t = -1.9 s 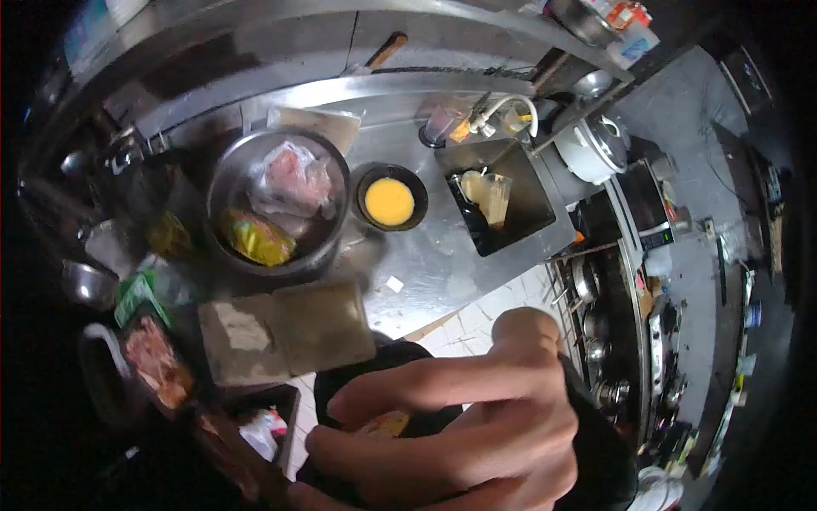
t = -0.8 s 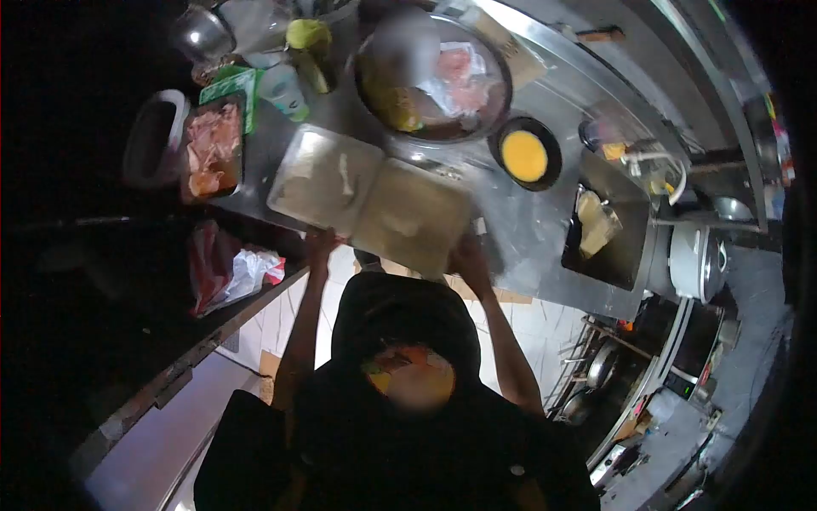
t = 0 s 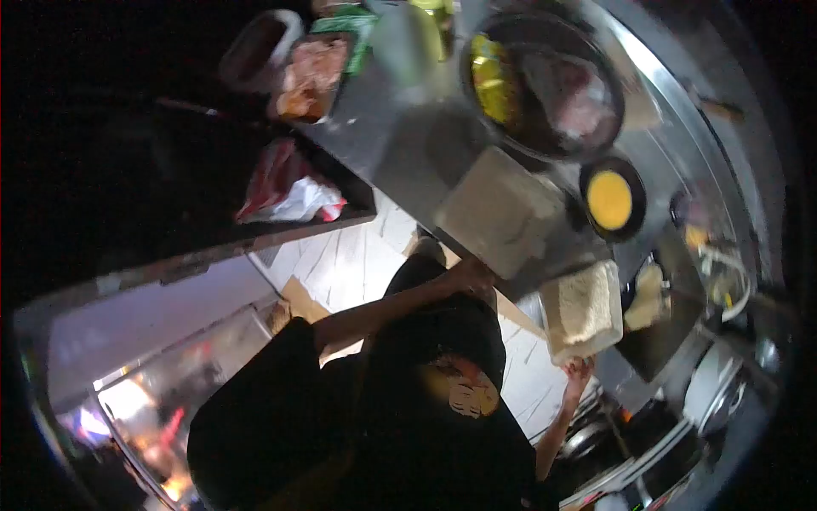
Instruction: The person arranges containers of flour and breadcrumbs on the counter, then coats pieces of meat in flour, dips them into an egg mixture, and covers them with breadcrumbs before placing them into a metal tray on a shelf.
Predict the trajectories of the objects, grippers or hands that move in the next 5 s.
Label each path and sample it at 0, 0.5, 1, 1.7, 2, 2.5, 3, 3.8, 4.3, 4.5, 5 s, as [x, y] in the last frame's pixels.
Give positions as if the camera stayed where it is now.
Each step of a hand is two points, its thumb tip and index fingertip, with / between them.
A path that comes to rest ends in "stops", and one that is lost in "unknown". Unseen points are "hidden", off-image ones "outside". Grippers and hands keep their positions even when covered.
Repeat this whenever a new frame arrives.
clear plastic container of white flour: [499, 212] [506, 219] [506, 219] [506, 219] [506, 219] [509, 221] [538, 275] [595, 309] [583, 299] [579, 281] [579, 281]
clear plastic container of breadcrumbs: [582, 310] [583, 315] [582, 313] [572, 291] [570, 289] [567, 284] [616, 345] [514, 235] [515, 230] stops
metal tray of raw meat: [313, 77] [309, 78] [347, 135] [414, 150] stops
left hand: [482, 274]/[488, 271] [308, 112]/[308, 111] [321, 180]/[314, 173] [346, 150]/[346, 140] [362, 178]/[361, 170] [451, 235]/[456, 221] [480, 280]/[488, 271] [494, 314]/[503, 305] [494, 277]/[499, 279] [479, 273]/[486, 274] [402, 187]/[403, 179]
right hand: [576, 364]/[593, 350] [579, 354]/[584, 350] [573, 356]/[581, 350] [588, 336]/[594, 330] [584, 328]/[588, 322] [591, 324]/[596, 318] [611, 395]/[618, 390] [547, 285]/[553, 277] [590, 347]/[601, 340] [592, 333]/[601, 326] [482, 210]/[487, 196]

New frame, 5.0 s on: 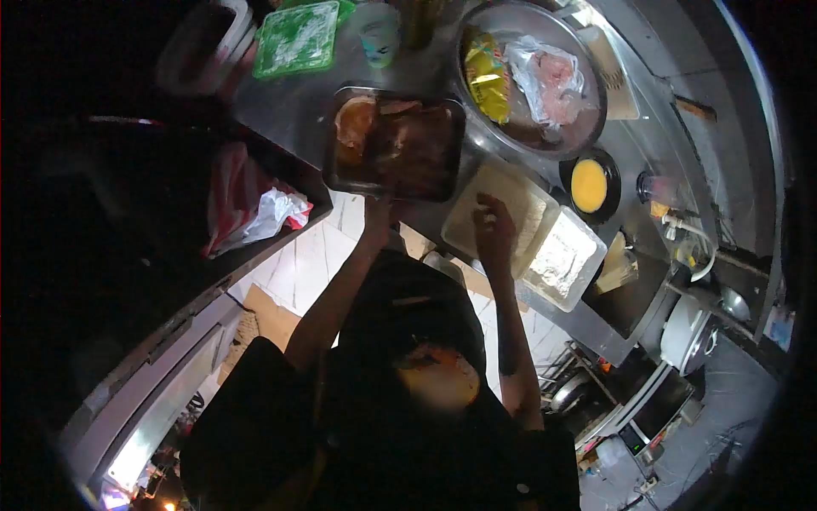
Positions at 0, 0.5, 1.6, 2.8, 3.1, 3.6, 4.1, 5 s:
slice of raw meat: hidden hidden [431, 149] [609, 276] [560, 247] [559, 246] [600, 268] [570, 255]
left hand: [392, 188]/[388, 178] [382, 197]/[376, 190] [383, 197]/[381, 188] [380, 196]/[387, 194] [380, 196]/[387, 197] [378, 197]/[385, 193] stops
right hand: [487, 210]/[490, 195] [421, 149]/[437, 143] [424, 150]/[438, 150] [617, 278]/[617, 276] [573, 269]/[576, 266] [570, 260]/[574, 266] [593, 274]/[596, 277] [557, 265]/[566, 262]

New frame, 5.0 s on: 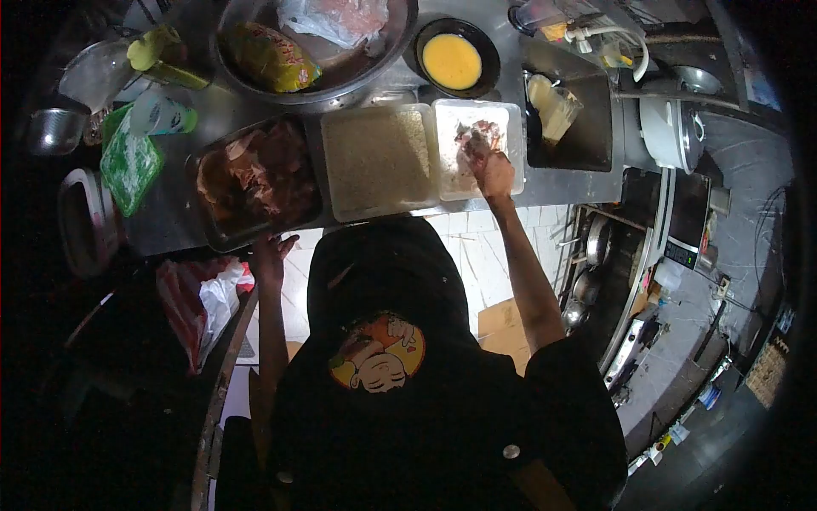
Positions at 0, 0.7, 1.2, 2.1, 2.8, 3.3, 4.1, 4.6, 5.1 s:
slice of raw meat: [479, 142] [496, 145] [468, 140] [466, 142] [518, 136] [470, 145] [472, 142] stops
right hand: [472, 161]/[480, 151] [524, 154]/[524, 142] [456, 164]/[455, 147] [487, 145]/[499, 140] [530, 148]/[530, 137] [462, 155]/[482, 131] [451, 154]/[475, 127] [452, 163]/[472, 135] [475, 153]/[481, 137]

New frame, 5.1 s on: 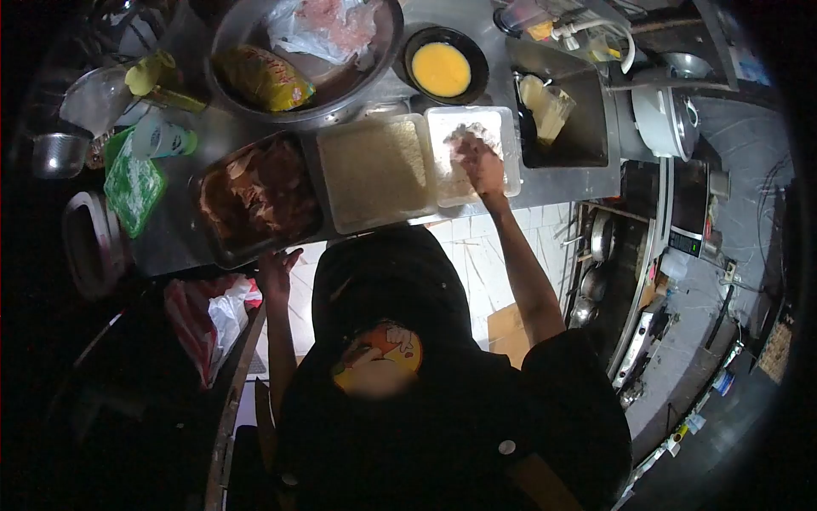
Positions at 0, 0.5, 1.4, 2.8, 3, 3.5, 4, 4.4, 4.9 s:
slice of raw meat: [470, 143] [489, 134] [456, 138] [494, 147] [502, 135] [451, 55] [440, 67] stops
right hand: [469, 159]/[474, 142] [507, 138]/[505, 128] [463, 137]/[474, 129] [513, 147]/[520, 142] [533, 132]/[536, 127] [470, 50]/[473, 42] [445, 67]/[450, 67] [442, 82]/[445, 71] [436, 79]/[434, 68]

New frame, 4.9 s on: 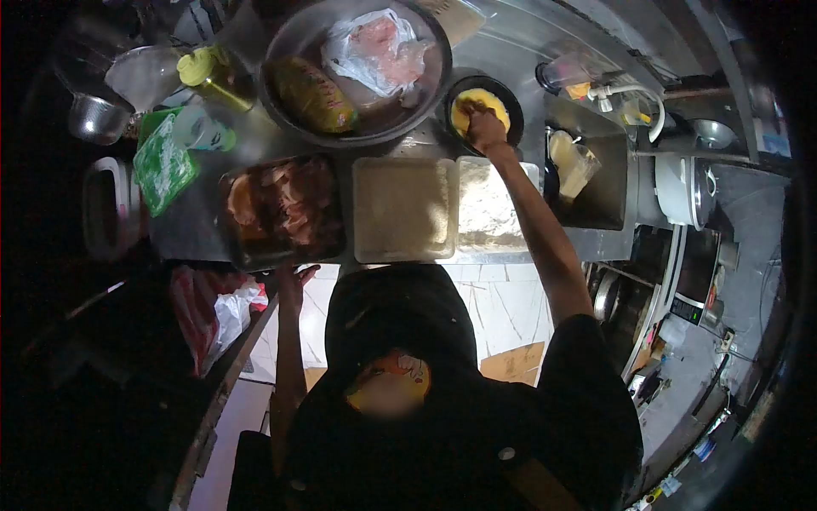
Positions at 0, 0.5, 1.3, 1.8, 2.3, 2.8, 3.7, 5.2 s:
slice of raw meat: [477, 114] [489, 114] [515, 108] [499, 132] [518, 114] [521, 110] [520, 106] [391, 216]
right hand: [474, 127]/[473, 116] [491, 116]/[498, 108] [545, 99]/[543, 89] [524, 122]/[525, 115] [552, 104]/[550, 96] [551, 103]/[551, 93] [547, 98]/[546, 89] [423, 228]/[417, 210]

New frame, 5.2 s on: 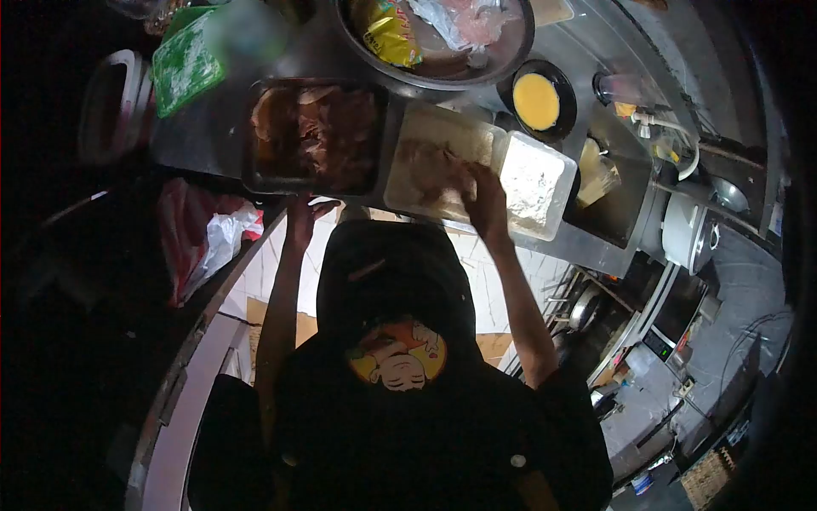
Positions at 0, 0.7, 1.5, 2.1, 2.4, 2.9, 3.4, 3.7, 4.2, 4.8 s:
right hand: [466, 188]/[466, 168] [448, 172]/[451, 148] [469, 182]/[470, 160] [461, 148]/[476, 138] [443, 135]/[464, 124] [412, 177]/[417, 163] [425, 149]/[438, 136] [431, 128]/[454, 120] [420, 159]/[425, 147] [412, 176]/[418, 169]

